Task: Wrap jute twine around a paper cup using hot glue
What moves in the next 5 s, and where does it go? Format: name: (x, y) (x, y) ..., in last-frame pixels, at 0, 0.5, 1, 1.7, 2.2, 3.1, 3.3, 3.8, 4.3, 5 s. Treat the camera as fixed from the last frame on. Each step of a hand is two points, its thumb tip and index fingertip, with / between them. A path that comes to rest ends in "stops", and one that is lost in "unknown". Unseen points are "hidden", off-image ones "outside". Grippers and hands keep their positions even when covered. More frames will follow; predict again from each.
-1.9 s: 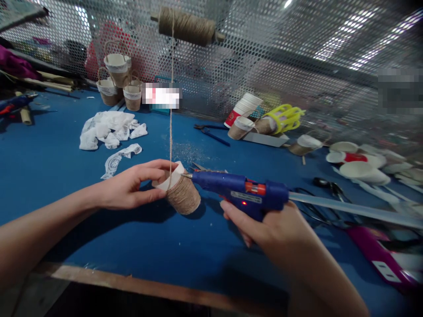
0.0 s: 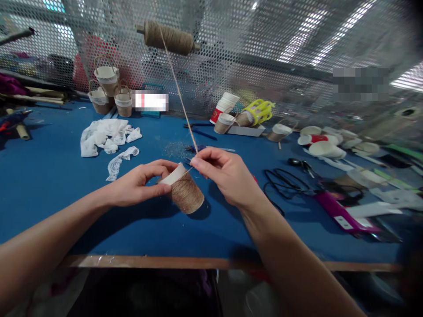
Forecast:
twine-wrapped paper cup: (184, 190) (189, 195) (189, 194) (185, 190) (177, 193) (185, 198) (182, 199) stops
jute twine strand: (189, 128) (191, 132) (191, 133) (186, 130) (178, 134) (184, 134) (179, 136) (178, 136) (179, 137) (176, 134)
left hand: (172, 187)/(170, 192) (174, 192)/(170, 198) (174, 194)/(171, 200) (180, 200)/(179, 192) (181, 188)/(173, 193) (178, 190)/(171, 195) (178, 188)/(169, 194) (177, 193)/(173, 192) (175, 195)/(173, 193) (178, 195)/(173, 196)
right hand: (190, 160)/(193, 164) (193, 167)/(195, 170) (192, 165)/(195, 169) (190, 164)/(191, 171) (182, 177)/(183, 178) (185, 166)/(186, 169) (181, 168)/(183, 172) stops

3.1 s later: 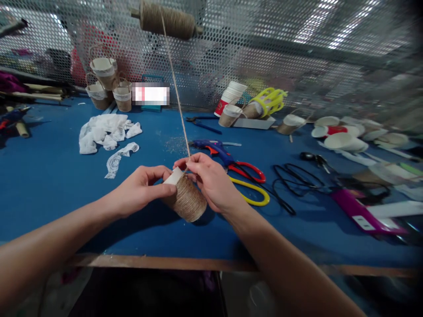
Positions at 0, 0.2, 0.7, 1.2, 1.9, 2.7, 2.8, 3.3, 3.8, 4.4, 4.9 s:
twine-wrapped paper cup: (186, 196) (182, 198) (180, 200) (180, 199) (181, 199) (182, 199) (182, 203) (179, 292) (180, 181) (175, 180) (177, 177)
jute twine strand: (183, 128) (178, 129) (177, 130) (178, 131) (174, 127) (170, 115) (163, 122) (166, 155) (157, 129) (157, 129) (157, 133)
spool of jute twine: (167, 21) (167, 21) (167, 21) (167, 21) (167, 21) (165, 14) (165, 10) (162, 20) stops
left hand: (178, 188)/(170, 193) (178, 187)/(169, 192) (177, 191)/(172, 190) (174, 194)/(172, 191) (178, 193)/(172, 195) (176, 195)/(169, 194) (175, 198)/(171, 197) (168, 265)/(160, 251) (172, 176)/(169, 177) (166, 151)/(168, 171) (162, 159)/(158, 162)
right hand: (185, 162)/(187, 165) (181, 165)/(183, 169) (179, 166)/(183, 170) (180, 166)/(183, 170) (179, 165)/(180, 168) (172, 96)/(163, 96) (169, 123)/(160, 127) (178, 222)/(174, 230) (185, 155)/(181, 151) (173, 178)/(171, 164) (177, 171)/(171, 164)

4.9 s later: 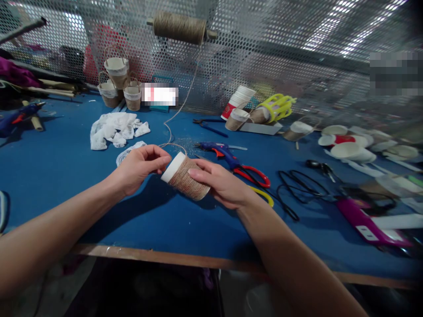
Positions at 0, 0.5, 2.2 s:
jute twine strand: (170, 134) (169, 134) (172, 124)
left hand: (172, 158)/(168, 162) (162, 144)/(156, 162) (178, 179)/(175, 185)

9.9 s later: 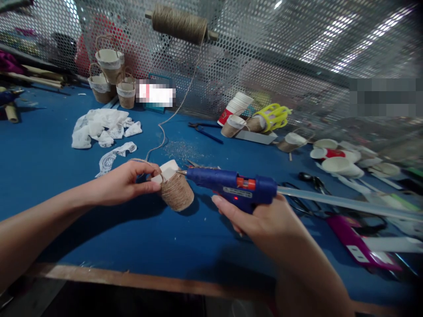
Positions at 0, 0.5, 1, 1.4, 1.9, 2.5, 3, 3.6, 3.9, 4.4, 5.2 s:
twine-wrapped paper cup: (175, 187) (175, 187) (175, 186) (174, 187) (174, 186) (175, 187) (174, 180) (175, 188) (174, 198) (179, 207) (183, 211)
blue hot glue gun: (237, 188) (237, 187) (236, 185) (230, 178) (231, 180) (241, 183) (230, 151) hidden hidden hidden hidden
jute twine strand: (163, 132) (164, 132) (163, 133) (164, 132) (163, 132) (163, 132) (159, 129) (158, 129) (159, 133) (172, 137) (175, 137)
left hand: (162, 184)/(159, 190) (164, 185)/(162, 189) (163, 184)/(159, 190) (163, 185)/(158, 190) (163, 185)/(159, 191) (163, 184)/(161, 189) (162, 176)/(161, 180) (164, 183)/(161, 187) (167, 190)/(162, 193) (167, 197)/(165, 202) (166, 199)/(165, 204)

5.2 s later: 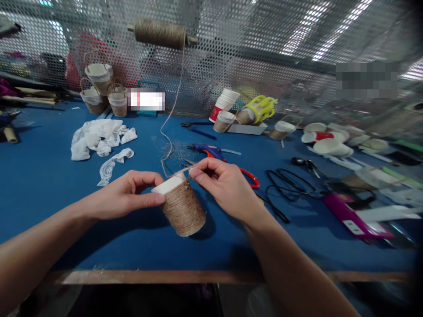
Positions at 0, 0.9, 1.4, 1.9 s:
twine-wrapped paper cup: (182, 206) (182, 198) (175, 202) (168, 198)
left hand: (166, 197)/(165, 202) (161, 193)/(165, 196) (172, 199)/(168, 196) (168, 193)/(165, 193)
right hand: (188, 170)/(191, 177) (188, 166)/(187, 171) (179, 174)/(176, 175) (180, 174)/(183, 181)

